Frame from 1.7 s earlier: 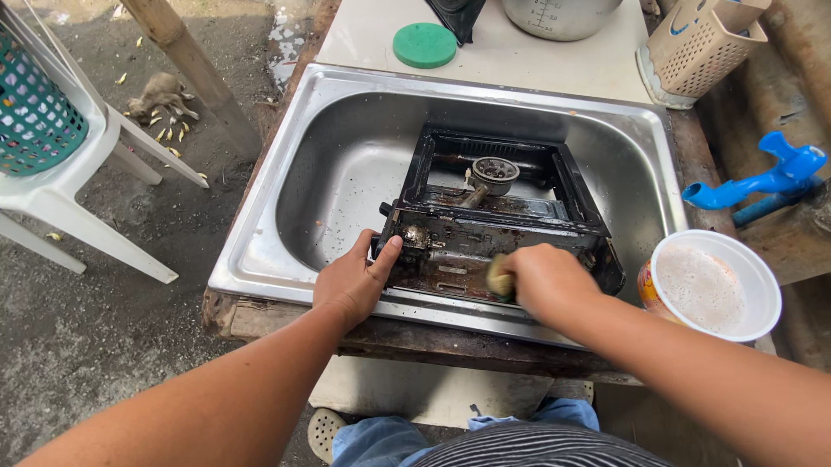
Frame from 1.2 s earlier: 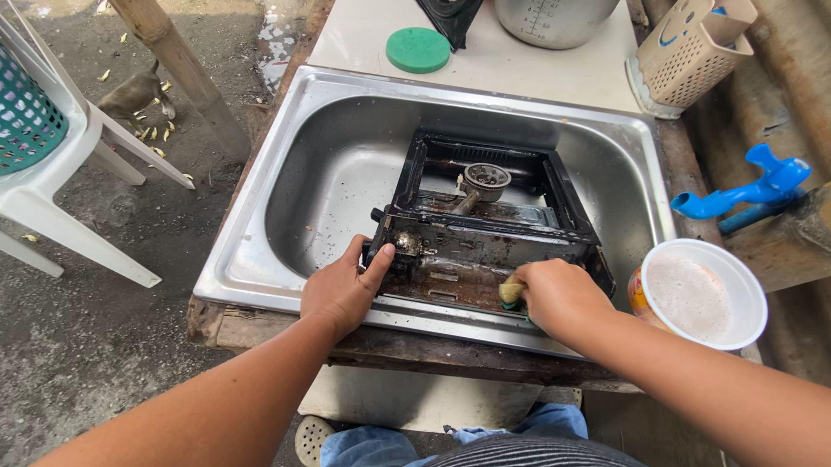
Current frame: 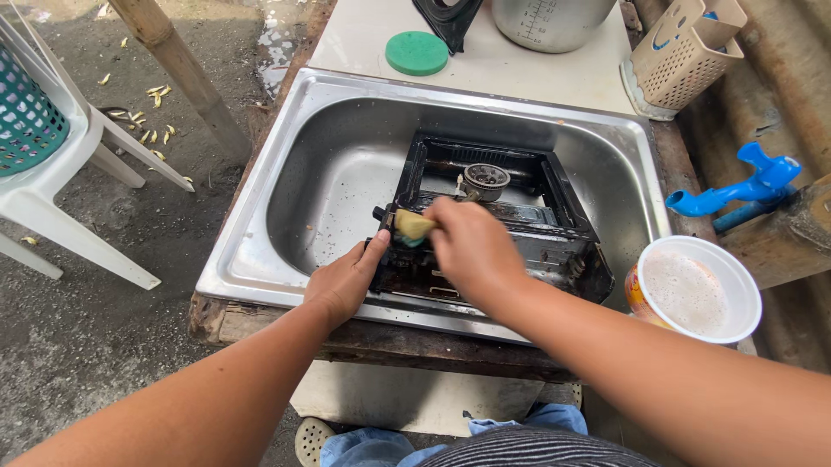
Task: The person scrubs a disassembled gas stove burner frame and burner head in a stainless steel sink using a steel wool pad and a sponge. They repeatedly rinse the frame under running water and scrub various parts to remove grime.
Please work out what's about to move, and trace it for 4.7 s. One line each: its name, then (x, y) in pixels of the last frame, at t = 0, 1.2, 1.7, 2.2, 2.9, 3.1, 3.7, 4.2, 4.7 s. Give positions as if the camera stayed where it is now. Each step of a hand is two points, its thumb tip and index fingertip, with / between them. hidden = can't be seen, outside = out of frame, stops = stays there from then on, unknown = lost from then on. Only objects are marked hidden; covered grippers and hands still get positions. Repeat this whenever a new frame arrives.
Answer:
yellow and green sponge: (412, 227) (400, 237) (417, 255) (434, 267) (510, 210) (495, 187) (440, 150) (399, 154) (404, 153)
steel wool pad: hidden hidden hidden hidden hidden hidden hidden (577, 309) (618, 205)
black gas stove frame with burner: (488, 223) (487, 213) (499, 222) (496, 222) (492, 217) (508, 217) (487, 226) (470, 215) (470, 215)
left hand: (385, 235)/(376, 260) (401, 258)/(369, 258) (395, 240)/(383, 255) (393, 239)/(377, 250) (384, 227)/(355, 215) (456, 170)/(460, 185) (457, 150)/(462, 173) (424, 151)/(418, 174) (423, 163)/(411, 157)
right hand: (436, 231)/(437, 222) (408, 251)/(402, 242) (434, 261)/(412, 244) (449, 279)/(420, 275) (508, 200)/(519, 198) (495, 188)/(502, 167) (544, 222)/(547, 224) (552, 284)/(547, 279) (612, 199)/(619, 167)

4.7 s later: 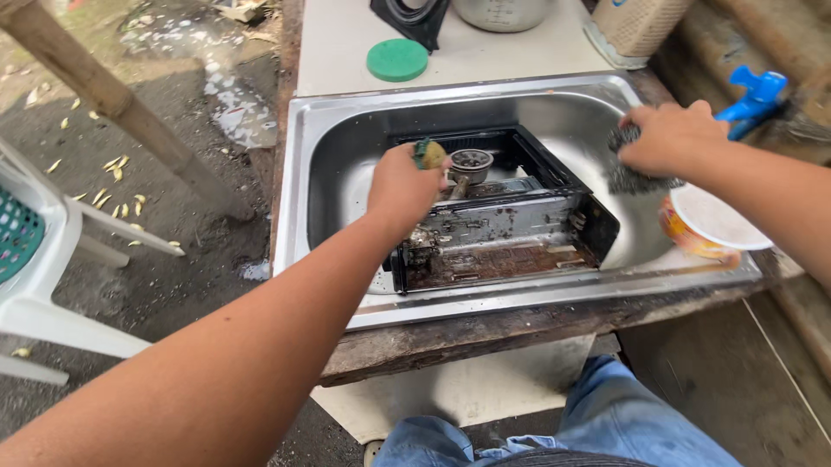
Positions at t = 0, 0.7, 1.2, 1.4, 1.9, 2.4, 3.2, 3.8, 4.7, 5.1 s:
yellow and green sponge: (428, 156) (407, 221) (404, 225) (402, 222) (394, 224) (397, 221) (396, 225) (396, 224) (377, 272) (375, 274)
steel wool pad: (634, 162) (491, 255) (474, 271) (443, 250) (453, 271) (445, 267) (486, 253) (431, 264) (485, 259) (468, 247)
black gas stove frame with burner: (486, 205) (507, 204) (487, 192) (493, 194) (492, 199) (495, 196) (495, 197) (497, 197) (500, 201) (492, 203)
left hand: (451, 161)/(433, 158) (429, 217)/(403, 210) (425, 209)/(396, 217) (419, 211)/(397, 219) (416, 213)/(395, 218) (417, 213)/(396, 221) (417, 212)/(398, 223) (418, 209)/(400, 219) (407, 218)/(400, 227) (404, 207)/(400, 242)
right hand: (628, 157)/(626, 126) (465, 233)/(470, 213) (437, 240)/(439, 224) (421, 220)/(426, 209) (425, 236)/(432, 226) (417, 238)/(421, 225) (456, 223)/(475, 197) (416, 236)/(421, 217) (439, 233)/(440, 222) (432, 232)/(436, 220)

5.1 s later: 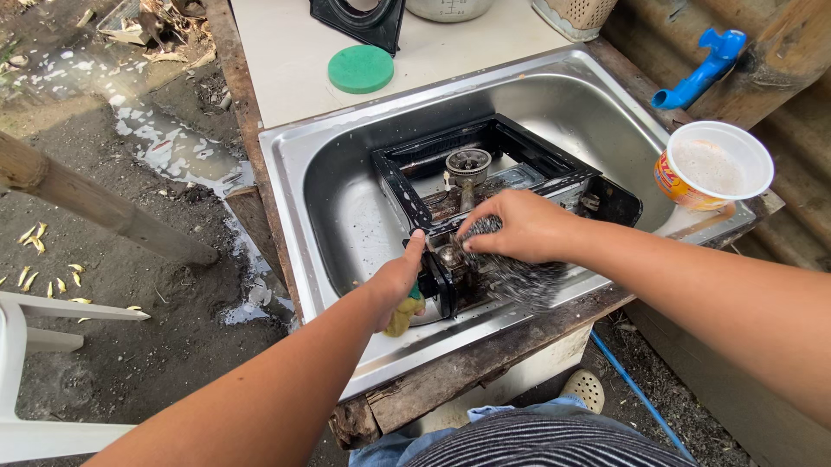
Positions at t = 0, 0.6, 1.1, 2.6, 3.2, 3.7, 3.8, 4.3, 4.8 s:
steel wool pad: (512, 263) (499, 278) (502, 280) (497, 281) (491, 277) (493, 276) (479, 248) (515, 276) (551, 287)
left hand: (418, 234)/(415, 269) (435, 226)/(445, 276) (432, 221)/(444, 271) (455, 259)/(445, 286) stops
right hand: (470, 257)/(466, 243) (449, 259)/(449, 244) (453, 257)/(446, 249) (452, 259)/(447, 244) (460, 264)/(452, 251) (464, 240)/(463, 215) (461, 213)/(458, 196) (478, 252)/(482, 232) (514, 261)/(498, 246)

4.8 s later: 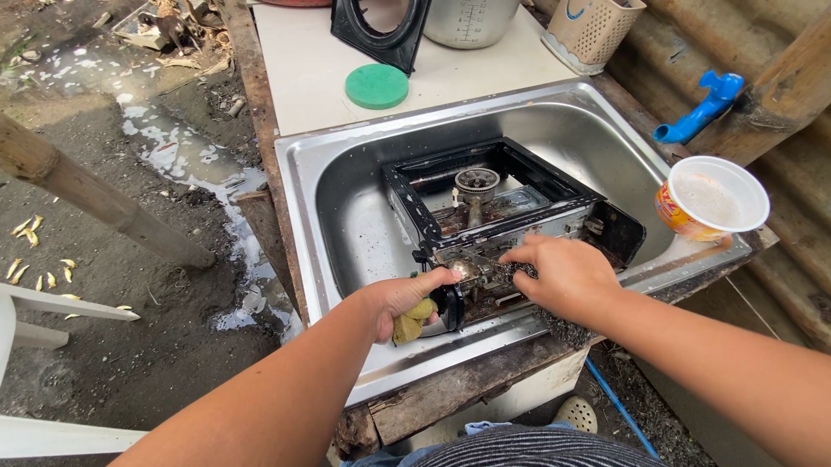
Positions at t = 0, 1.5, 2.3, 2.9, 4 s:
steel wool pad: (553, 306) (549, 316) (587, 218) (563, 292) (578, 290)
left hand: (460, 275)/(447, 302) (462, 275)/(447, 303) (461, 272)/(436, 304) (454, 259)/(452, 296) (455, 258)/(444, 293)
right hand: (519, 279)/(503, 264) (495, 275)/(514, 264) (578, 181)/(595, 157) (532, 264)/(542, 243) (531, 272)/(541, 257)

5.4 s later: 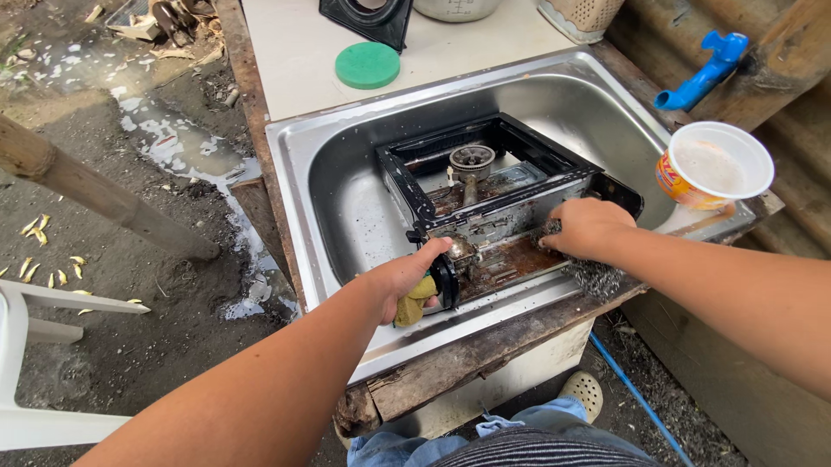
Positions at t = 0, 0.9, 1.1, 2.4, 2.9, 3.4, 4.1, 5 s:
steel wool pad: (587, 266) (551, 277) (590, 264) (574, 276) (611, 264) (565, 275) (537, 284) (569, 272)
right hand: (548, 244)/(556, 219) (522, 258)/(532, 247) (539, 246)/(550, 235) (537, 271)/(534, 257) (555, 259)/(552, 243) (531, 261)/(529, 249) (505, 266)/(510, 254) (520, 261)/(528, 247)

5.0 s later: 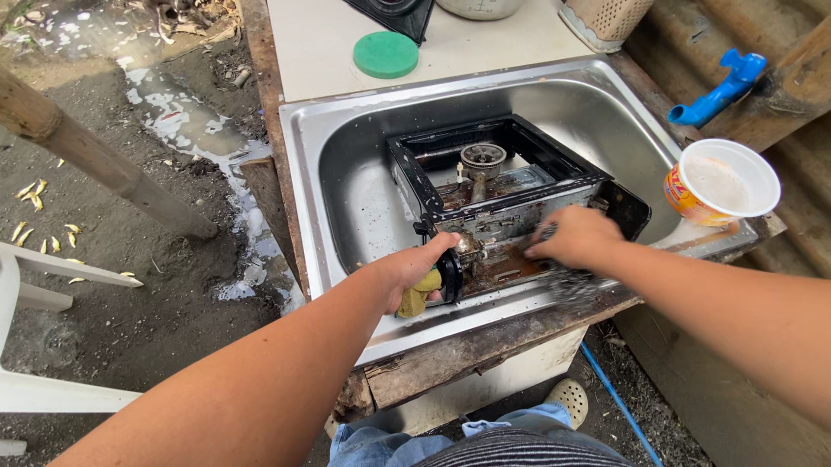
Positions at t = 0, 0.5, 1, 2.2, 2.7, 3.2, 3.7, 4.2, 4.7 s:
steel wool pad: (571, 274) (548, 280) (523, 299) (529, 311) (537, 314) (519, 313) (550, 314) (546, 319) (544, 333)
right hand: (524, 260)/(532, 246) (515, 255)/(518, 247) (489, 278)/(501, 251) (483, 285)/(489, 279) (492, 281)/(495, 275) (479, 292)/(475, 282) (505, 279)/(501, 271) (496, 286)/(490, 276) (481, 305)/(470, 288)

